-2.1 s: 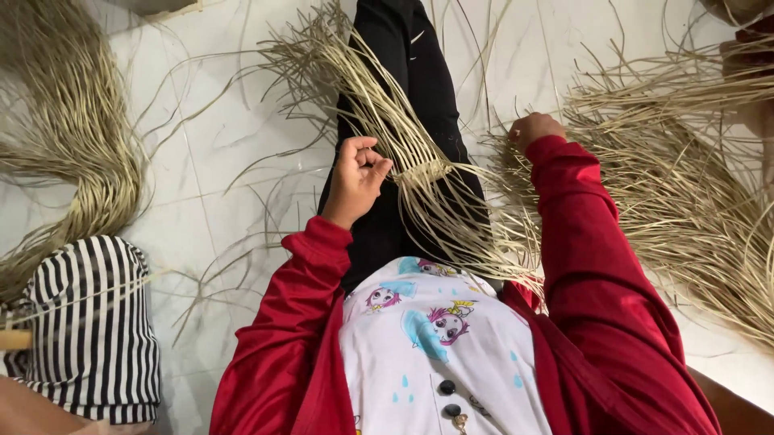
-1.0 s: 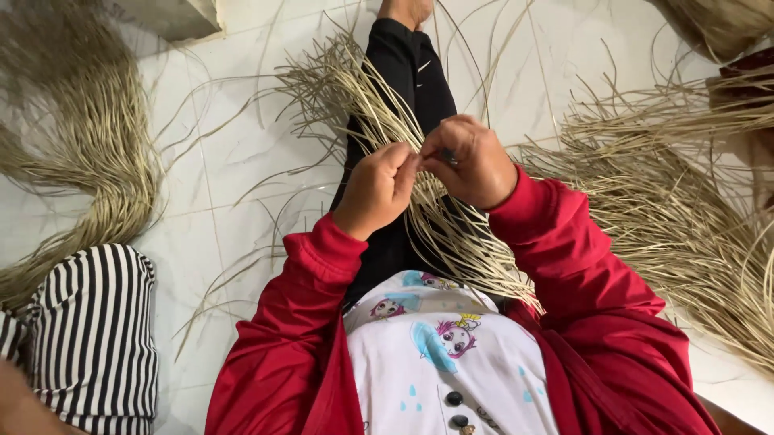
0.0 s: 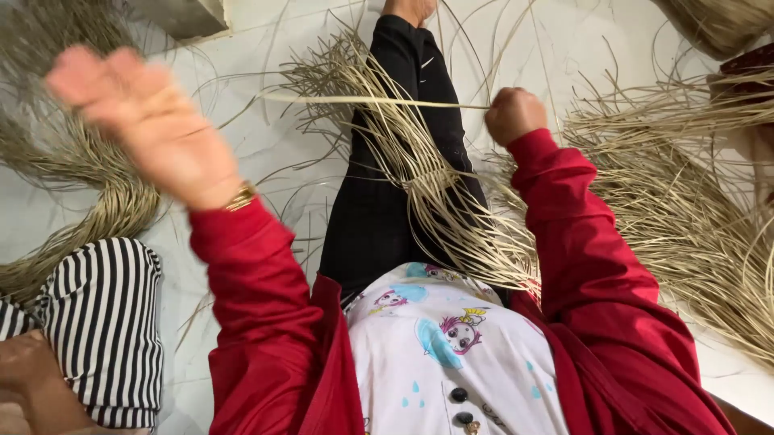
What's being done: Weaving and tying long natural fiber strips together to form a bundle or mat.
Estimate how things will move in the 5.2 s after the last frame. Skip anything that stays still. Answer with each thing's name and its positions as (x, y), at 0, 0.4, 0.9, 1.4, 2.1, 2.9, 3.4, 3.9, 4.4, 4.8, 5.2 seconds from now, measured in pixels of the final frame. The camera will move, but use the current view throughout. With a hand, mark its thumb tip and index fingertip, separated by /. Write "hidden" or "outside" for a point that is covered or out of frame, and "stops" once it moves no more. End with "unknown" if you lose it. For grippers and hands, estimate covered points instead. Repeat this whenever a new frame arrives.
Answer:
single long fiber strip: (381, 101) (418, 135) (186, 110) (406, 127) (397, 163) (461, 75) (418, 175) (419, 169) (409, 175) (417, 177) (423, 172)
left hand: (128, 122)/(121, 71) (417, 140)/(395, 162) (37, 152)/(58, 150) (391, 106)/(395, 94) (277, 106)/(266, 102) (289, 94)/(294, 75) (406, 178)/(401, 170) (409, 184)/(409, 181) (412, 182)/(411, 182) (405, 179)/(408, 180) (400, 179)/(402, 179)
right hand: (495, 110)/(490, 115) (429, 141)/(425, 139) (575, 97)/(571, 111) (417, 137)/(412, 136) (488, 208)/(483, 211) (682, 84)/(686, 71) (430, 174)/(431, 164) (428, 173)/(430, 160) (415, 181)/(416, 185) (431, 183)/(427, 185) (446, 179)/(446, 172)

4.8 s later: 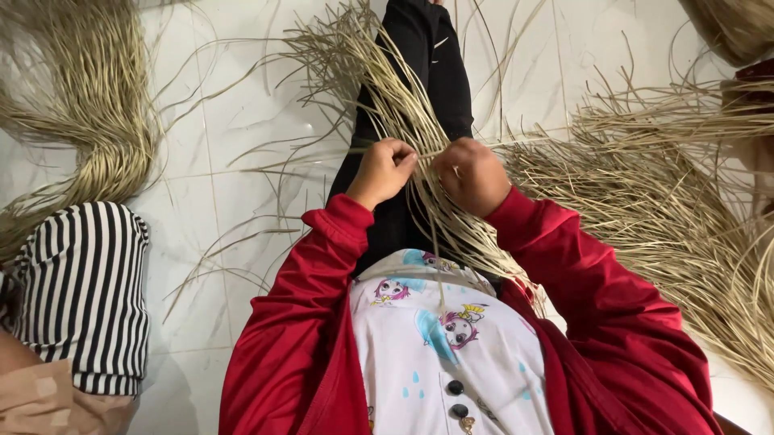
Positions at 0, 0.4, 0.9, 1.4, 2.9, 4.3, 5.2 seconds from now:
left hand: (413, 159)/(415, 159) (407, 158)/(409, 158) (410, 157)/(411, 161) (416, 159)/(416, 160) (423, 156)/(426, 160) (434, 175)/(439, 171) (436, 167)/(436, 165)
right hand: (441, 165)/(437, 166) (455, 162)/(456, 155) (444, 160)/(442, 153) (433, 159)/(434, 155) (429, 158)/(431, 153) (453, 161)/(451, 160) (447, 172)/(447, 167)

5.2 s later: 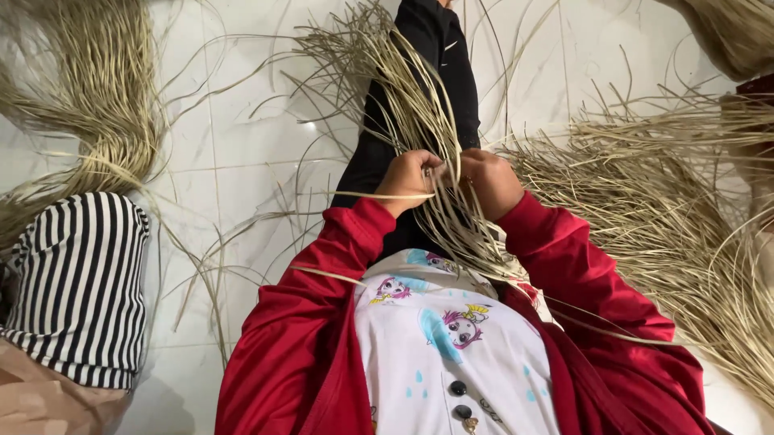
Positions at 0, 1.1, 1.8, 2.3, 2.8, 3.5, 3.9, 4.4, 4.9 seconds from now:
left hand: (441, 170)/(441, 168) (445, 179)/(448, 172) (450, 184)/(449, 178) (446, 184)/(449, 177) (447, 182)/(450, 177) (443, 168)/(446, 163) (445, 156)/(453, 154) (405, 97)/(401, 98) (425, 166)/(416, 174)
right hand: (451, 175)/(452, 171) (458, 177)/(455, 168) (467, 186)/(466, 182) (459, 187)/(468, 183) (463, 170)/(466, 166) (459, 188)/(457, 190) (421, 187)/(432, 181) (508, 288)/(510, 307) (563, 203)/(575, 196)

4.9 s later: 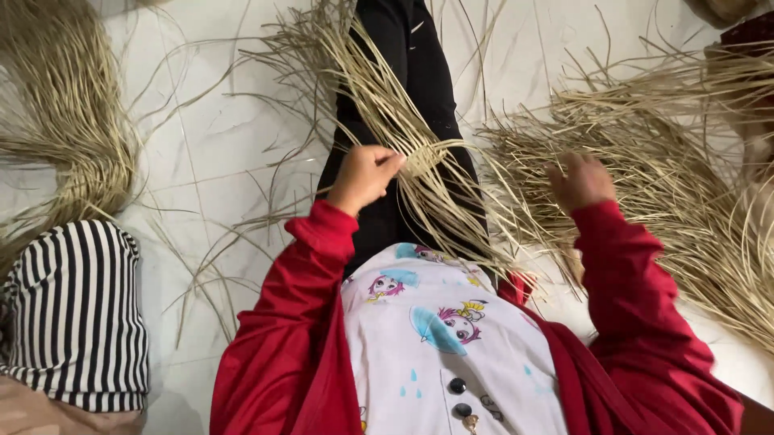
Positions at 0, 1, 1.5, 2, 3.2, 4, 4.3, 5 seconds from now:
partly woven bundle of fiber strips: (421, 161) (415, 182) (413, 178) (419, 170) stops
single long fiber strip: hidden hidden hidden hidden (395, 141) (396, 117) (384, 96) (405, 92)
left hand: (402, 160)/(395, 169) (395, 169)/(398, 176) (390, 165)/(393, 170) (368, 155)/(367, 147) (384, 136)/(393, 156) (335, 149)/(353, 162) (80, 169)/(59, 158) (337, 90)/(345, 108)
right hand: (549, 177)/(560, 169) (527, 194)/(540, 156) (542, 186)/(550, 175) (559, 127)/(554, 127) (402, 144)/(399, 136) (432, 96)/(424, 97) (486, 87)/(480, 85) (469, 89)/(468, 89)

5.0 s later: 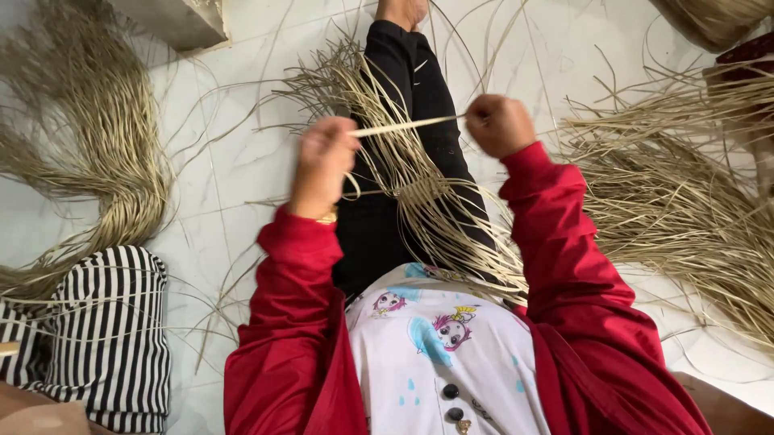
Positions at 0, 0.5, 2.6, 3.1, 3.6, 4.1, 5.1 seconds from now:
single long fiber strip: (409, 124) (401, 107) (435, 179) (414, 178) (402, 179) (404, 174) (420, 174)
left hand: (344, 124)/(351, 140) (386, 116)/(386, 113) (422, 199)/(429, 201) (408, 184)/(406, 185) (409, 185)/(406, 183) (405, 181)/(406, 179) (403, 181)/(404, 181)
right hand: (472, 120)/(471, 119) (431, 108)/(421, 98) (448, 139)/(432, 153) (426, 180)/(431, 180) (411, 177)/(406, 165) (407, 174)/(412, 177) (436, 187)/(433, 161)

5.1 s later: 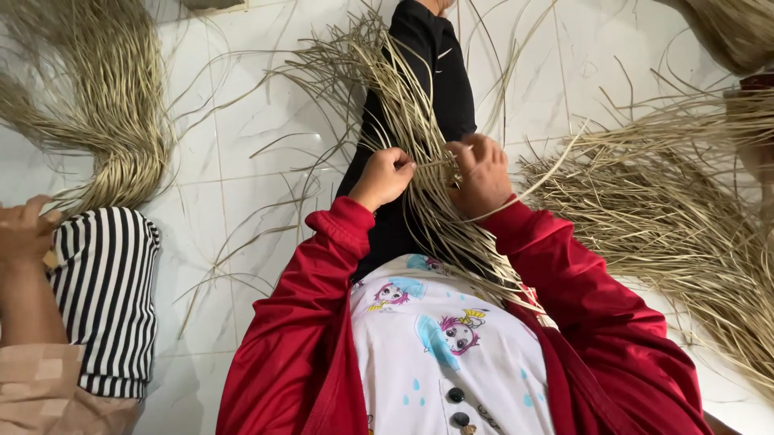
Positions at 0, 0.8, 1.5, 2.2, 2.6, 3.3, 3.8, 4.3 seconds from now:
left hand: (412, 167)/(413, 167) (425, 176)/(426, 172) (431, 177)/(433, 176) (431, 179)/(435, 175) (432, 185)/(437, 180) (434, 181)/(435, 177) (441, 186)/(442, 181) (437, 173)/(441, 166)
right hand: (446, 176)/(446, 150) (433, 168)/(435, 168) (438, 168)/(441, 170) (446, 171)/(447, 170) (443, 172)/(451, 178) (452, 177)/(454, 183) (448, 177)/(448, 174) (456, 177)/(461, 173)

